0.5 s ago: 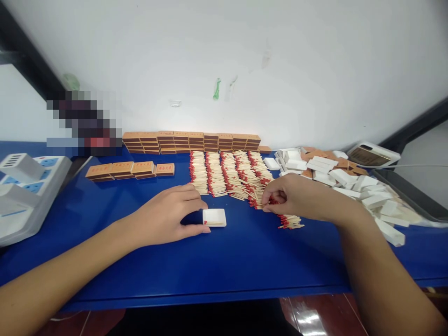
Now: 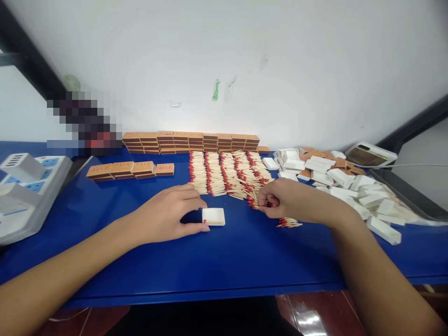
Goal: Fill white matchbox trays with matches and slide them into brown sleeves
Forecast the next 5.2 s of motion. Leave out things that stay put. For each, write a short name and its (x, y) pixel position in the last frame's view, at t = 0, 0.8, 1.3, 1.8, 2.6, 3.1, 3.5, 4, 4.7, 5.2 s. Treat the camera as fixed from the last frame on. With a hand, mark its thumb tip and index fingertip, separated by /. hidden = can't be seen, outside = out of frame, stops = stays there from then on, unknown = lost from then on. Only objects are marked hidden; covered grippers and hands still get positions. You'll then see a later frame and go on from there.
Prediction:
small bunch of red-tipped matches: (262, 206) (223, 214) (225, 213) (234, 213) stops
red-tipped match: hidden hidden hidden hidden hidden hidden (236, 217) (220, 209) hidden hidden
left hand: (209, 227)/(205, 213) (217, 233)/(212, 217) (215, 231)/(212, 216) (209, 223)/(205, 210) (214, 228)/(205, 217) (208, 224)/(203, 211) (207, 226)/(204, 214) stops
right hand: (270, 211)/(268, 212) (226, 221)/(231, 221) (231, 219)/(235, 218) (234, 213)/(237, 213) (218, 220)/(226, 223) (237, 207)/(241, 210) (241, 217)/(247, 219) (228, 212)/(231, 216) (245, 212)/(251, 216) (245, 213)/(251, 217)

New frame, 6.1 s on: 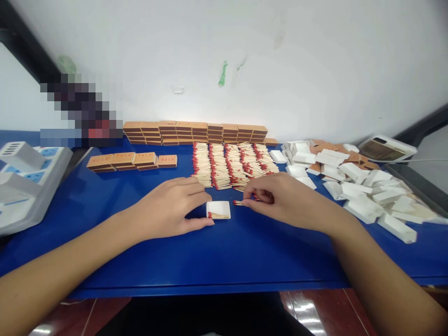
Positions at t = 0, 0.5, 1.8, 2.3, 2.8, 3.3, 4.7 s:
red-tipped match: hidden hidden (237, 202) (241, 199) (223, 205) hidden hidden
right hand: (244, 202)/(249, 206) (247, 206)/(250, 209) (242, 204)/(246, 208) (244, 197)/(246, 200) (234, 206)/(235, 209) (248, 191)/(248, 195) (230, 207)/(228, 210)

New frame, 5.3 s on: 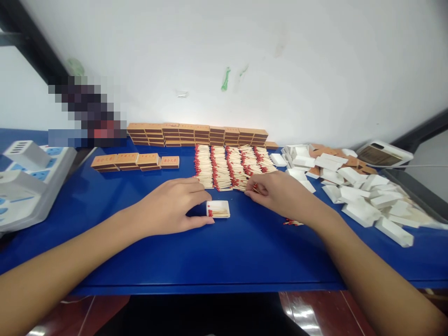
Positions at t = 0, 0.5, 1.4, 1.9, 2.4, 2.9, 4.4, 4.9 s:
red-tipped match: hidden hidden hidden hidden (238, 193) (224, 207) hidden hidden
right hand: (250, 191)/(251, 195) (251, 194)/(252, 198) (242, 195)/(242, 198) (246, 194)/(250, 197) (244, 194)/(246, 199) (228, 208)/(230, 210) (230, 210)/(227, 213) (230, 213)/(228, 216)

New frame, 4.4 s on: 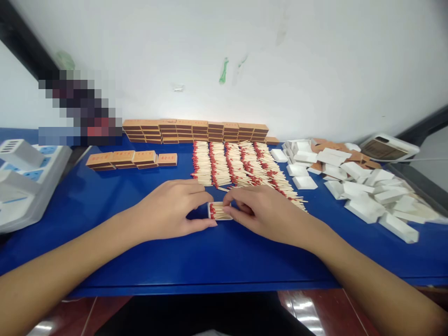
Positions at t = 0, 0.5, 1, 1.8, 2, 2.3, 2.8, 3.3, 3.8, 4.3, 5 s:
right hand: (231, 209)/(228, 212) (230, 212)/(228, 215) (225, 212)/(224, 212) (225, 213)/(231, 214) (225, 213)/(235, 212) (230, 200)/(236, 202) (231, 195)/(232, 198) (232, 194)/(235, 195) (227, 200)/(232, 203) (225, 205)/(225, 208) (240, 192)/(242, 196)

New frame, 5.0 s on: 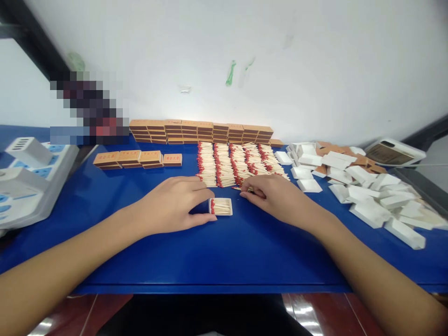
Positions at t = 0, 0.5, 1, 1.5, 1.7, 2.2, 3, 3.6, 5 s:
red-tipped match: hidden hidden hidden hidden hidden (241, 191) (241, 195) (240, 196) (222, 203)
right hand: (244, 193)/(245, 197) (245, 191)/(247, 196) (241, 191)/(240, 195) (245, 190)/(247, 193) (248, 190)/(251, 193) (253, 192)/(256, 197) (250, 196)/(252, 200) (244, 197)/(247, 200) (231, 201)/(230, 204)

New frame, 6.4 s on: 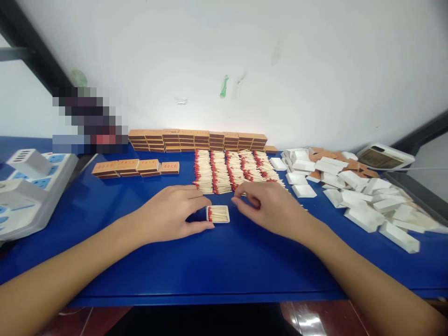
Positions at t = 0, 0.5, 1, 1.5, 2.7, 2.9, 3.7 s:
red-tipped match: hidden hidden (238, 194) (237, 195) (230, 204) hidden hidden
right hand: (234, 203)/(235, 207) (244, 197)/(246, 201) (244, 195)/(246, 201) (244, 198)/(245, 201) (239, 204)/(240, 207) (232, 203)/(234, 206) (231, 198)/(233, 202)

